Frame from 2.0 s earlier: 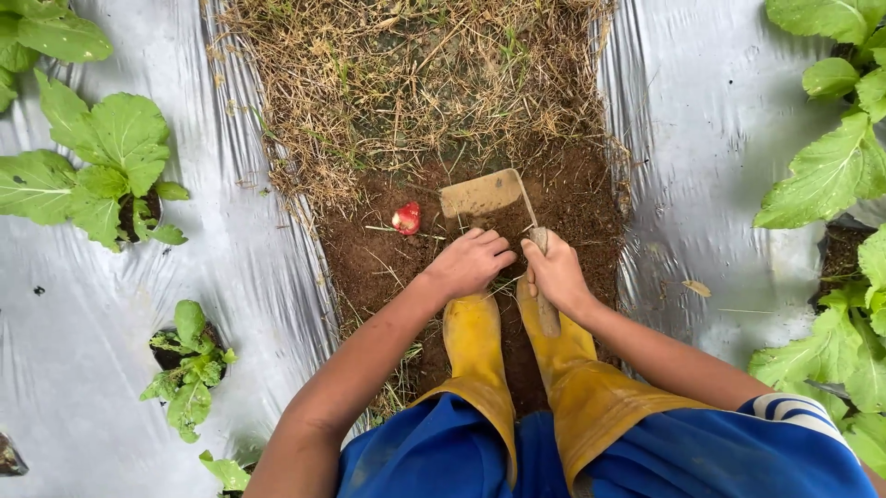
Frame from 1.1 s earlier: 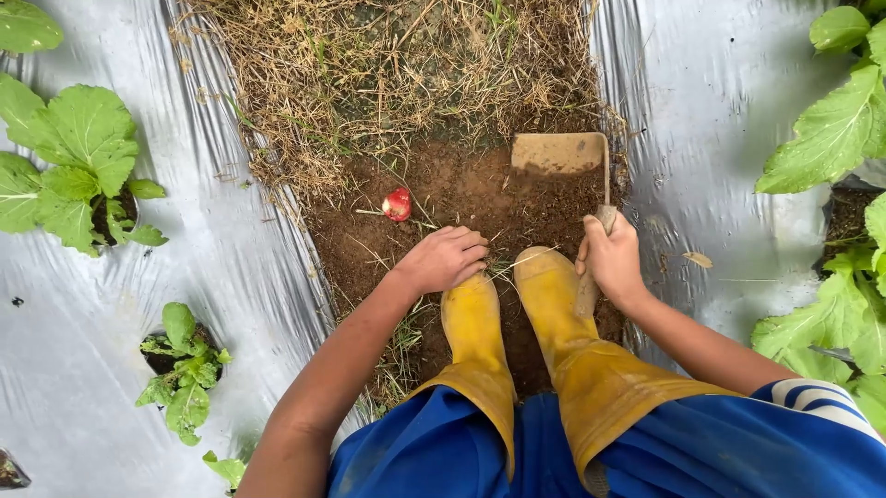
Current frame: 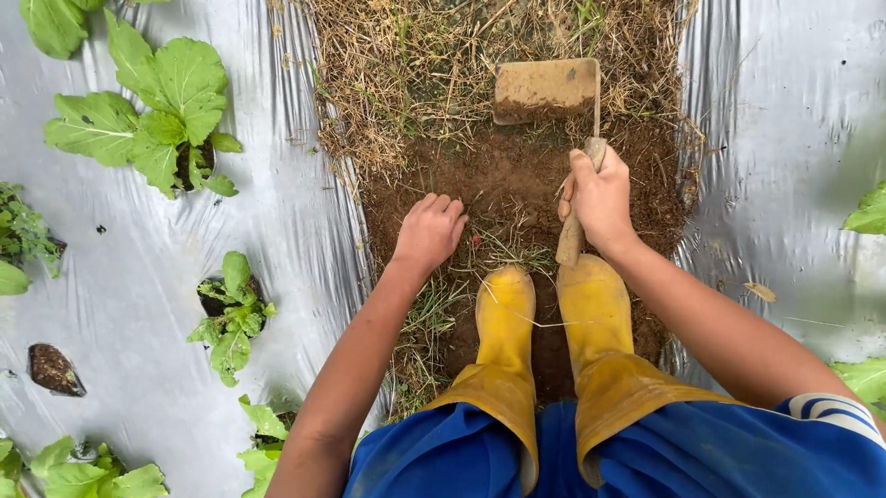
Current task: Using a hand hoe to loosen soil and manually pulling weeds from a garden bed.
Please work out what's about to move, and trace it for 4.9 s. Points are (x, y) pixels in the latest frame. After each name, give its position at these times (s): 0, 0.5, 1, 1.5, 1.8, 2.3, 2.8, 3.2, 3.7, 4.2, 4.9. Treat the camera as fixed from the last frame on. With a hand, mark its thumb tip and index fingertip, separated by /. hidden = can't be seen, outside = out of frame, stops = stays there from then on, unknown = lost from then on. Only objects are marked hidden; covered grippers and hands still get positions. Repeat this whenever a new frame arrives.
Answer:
hand hoe with wooden handle: (558, 91) (507, 173) (494, 215) (485, 183) (507, 138) (520, 163) (533, 176) (495, 246) (536, 190) (716, 138) (575, 130)
clump of grassy weeds: (422, 332) (422, 332) (422, 341) (422, 338) (417, 343) (417, 343) (424, 343) (425, 351) (452, 302) stops
left hand: (464, 219)/(455, 215) (491, 249)/(498, 238) (475, 283)/(461, 278) (474, 279)/(462, 275) (480, 274)/(471, 267) (477, 291)/(480, 264) (462, 293)/(461, 287) (460, 324)/(457, 320) (521, 265)/(534, 252) (577, 230)/(577, 219) (536, 236)/(541, 218)
right hand: (577, 153)/(570, 166) (538, 225)/(538, 247) (530, 262)/(536, 285) (520, 236)/(517, 245) (531, 202)/(525, 210) (550, 219)/(547, 243) (565, 231)/(566, 261) (540, 290)/(542, 294) (575, 252)/(573, 265) (719, 209)/(703, 221) (605, 175)/(601, 208)

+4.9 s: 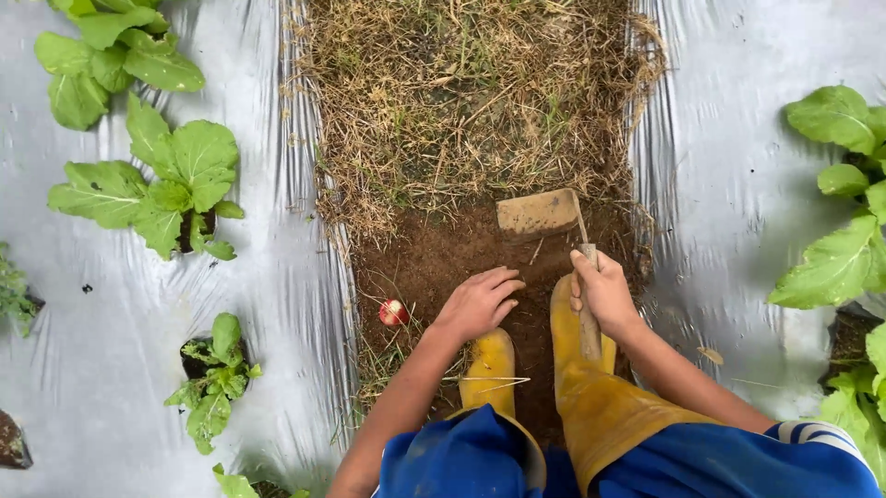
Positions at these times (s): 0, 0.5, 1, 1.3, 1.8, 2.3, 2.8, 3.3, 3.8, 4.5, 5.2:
hand hoe with wooden handle: (548, 213) (564, 153) (563, 153) (612, 94) (624, 97) (605, 101) (613, 89) (609, 98) (577, 131) (538, 188) (580, 167)
left hand: (516, 301)/(520, 285) (488, 301)/(480, 281) (510, 199)/(488, 184) (519, 204)/(504, 212) (515, 214)/(505, 230) (516, 214)/(508, 231) (514, 215)/(507, 233) (513, 219)/(506, 236) (515, 219)/(505, 237) (532, 227)/(520, 231) (527, 245)/(515, 247)
right hand: (575, 251)/(573, 279) (593, 195)/(585, 213) (584, 199)/(578, 240) (627, 155)/(617, 182) (636, 159)/(623, 181) (619, 155)/(612, 175) (621, 144)/(610, 160) (604, 158)/(596, 175) (584, 185)/(574, 197) (557, 231)/(552, 251) (591, 215)/(584, 235)

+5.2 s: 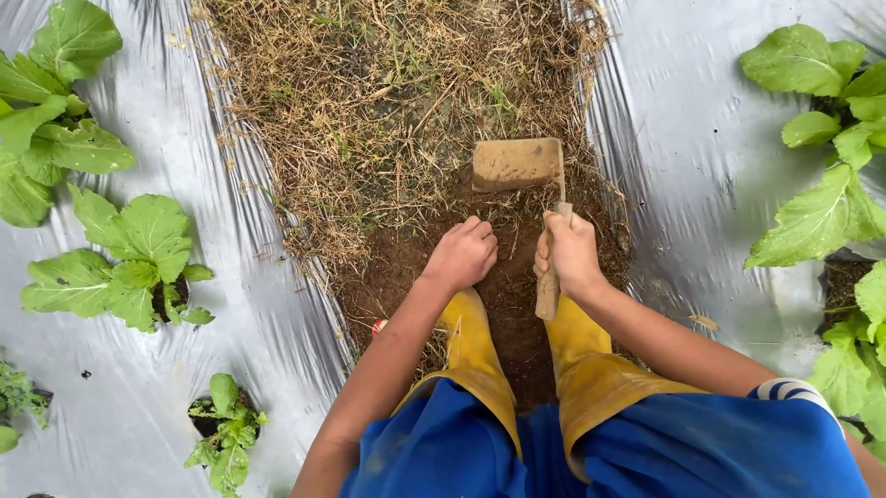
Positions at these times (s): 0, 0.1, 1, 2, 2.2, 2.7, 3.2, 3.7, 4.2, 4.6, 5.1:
hand hoe with wooden handle: (527, 165) (555, 120) (506, 180) (530, 148) (507, 191) (498, 185) (470, 180) (429, 155) (415, 160) (430, 147) (424, 154)
left hand: (497, 246)/(486, 249) (499, 248)/(486, 250) (499, 254)/(493, 250) (475, 257)/(466, 257) (477, 255)/(464, 258) (454, 206)/(430, 198) (421, 195)/(424, 205) (423, 212)/(404, 212) (433, 205)/(413, 214) (436, 213)/(429, 224) (436, 217)/(421, 219)
right hand: (549, 212)/(544, 235) (571, 183)/(566, 204) (534, 227)/(532, 246) (551, 206)/(548, 223) (533, 241)/(529, 256) (526, 229)/(524, 244) (501, 210)/(505, 226) (465, 194)/(470, 210) (451, 196)/(456, 216) (462, 188)/(465, 203) (458, 198)/(461, 215)

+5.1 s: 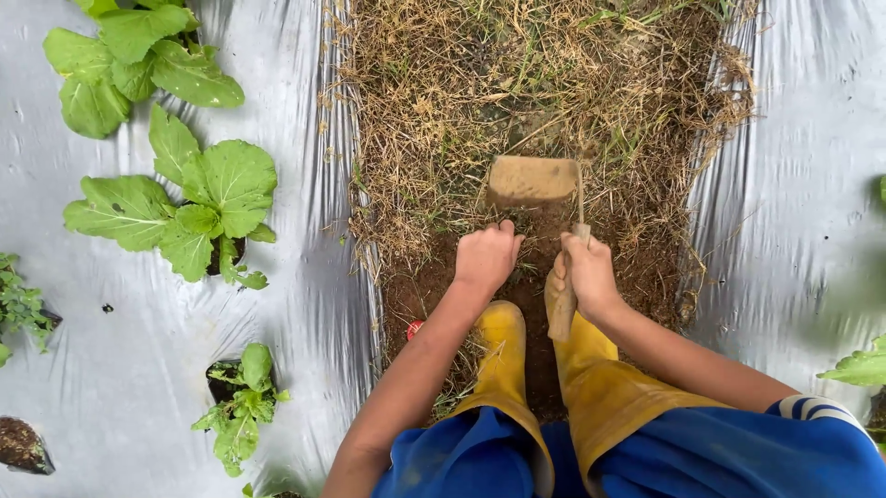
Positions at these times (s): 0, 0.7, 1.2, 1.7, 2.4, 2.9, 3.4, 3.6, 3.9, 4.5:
hand hoe with wooden handle: (543, 183) (565, 157) (571, 147) (556, 147) (517, 206) (504, 192) (506, 157) (490, 168) (498, 118) (443, 195)
left hand: (520, 242)/(503, 238) (516, 252)/(502, 241) (517, 254)/(503, 243) (514, 257)/(505, 245) (503, 259)/(503, 257) (494, 271)/(497, 267) (446, 236)/(417, 226) (449, 257)/(441, 261) stops
right hand: (563, 236)/(563, 254) (586, 219)/(582, 242) (587, 213)/(585, 229) (576, 210)/(572, 225) (541, 261)/(539, 275) (528, 246)/(528, 262) (526, 220)/(525, 235) (521, 223)/(523, 238) (513, 190)/(509, 211) (476, 252)/(478, 268)

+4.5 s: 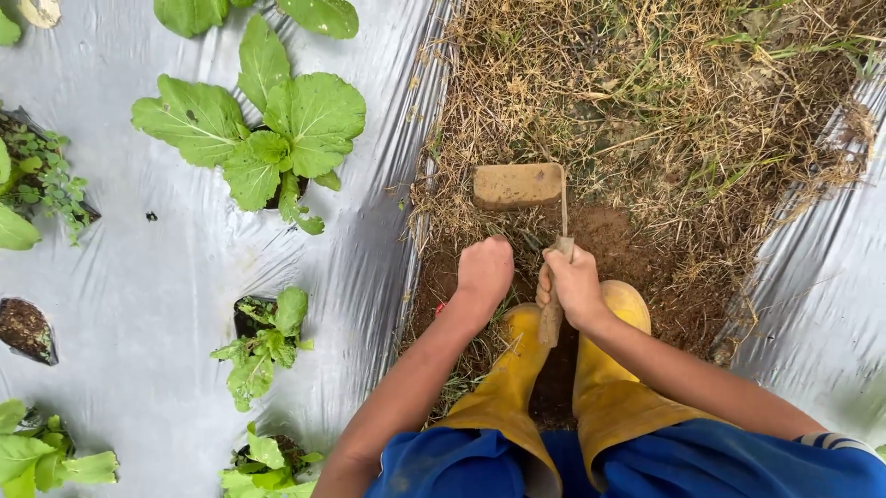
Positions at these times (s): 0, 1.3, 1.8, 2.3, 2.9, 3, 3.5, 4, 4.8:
hand hoe with wooden handle: (527, 187) (526, 216) (605, 150) (587, 161) (528, 219) (525, 218) (499, 180) (509, 107) (464, 192)
left hand: (500, 253)/(495, 256) (493, 282)/(492, 288) (519, 280)/(527, 263) (513, 279)/(507, 270) (447, 234)/(444, 214) (446, 222)/(440, 204) (453, 231)/(438, 213) (456, 238)/(448, 250) (453, 241)/(443, 242)
right hand: (546, 253)/(546, 270) (550, 276)/(549, 289) (609, 227)/(608, 241) (597, 235)/(597, 249) (555, 274)/(555, 283) (555, 270)/(554, 278) (535, 221)/(546, 223) (546, 176)/(538, 192) (508, 227)/(513, 256)

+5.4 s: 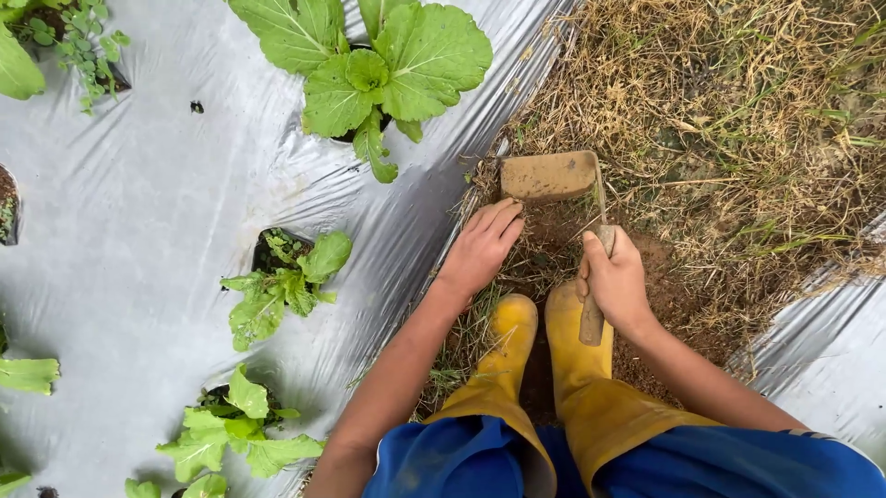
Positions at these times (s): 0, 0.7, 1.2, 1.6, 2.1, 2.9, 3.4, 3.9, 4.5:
hand hoe with wooden handle: (558, 176) (603, 141) (537, 191) (587, 136) (590, 148) (559, 188) (539, 209) (521, 225) (532, 217)
left hand: (514, 231)/(520, 224) (509, 246)/(516, 246) (507, 268)/(509, 267) (506, 273)/(510, 271) (528, 291)/(519, 283) (484, 226)/(468, 233) (483, 248)/(477, 256) (512, 268)/(497, 268) (538, 305)/(529, 294)
right hand: (592, 233)/(588, 252) (611, 218)/(601, 225) (563, 242)/(564, 273) (603, 206)/(595, 225) (605, 217)/(592, 244) (581, 238)/(577, 265) (566, 250)/(567, 289) (552, 267)/(561, 302) (561, 264)/(566, 299)

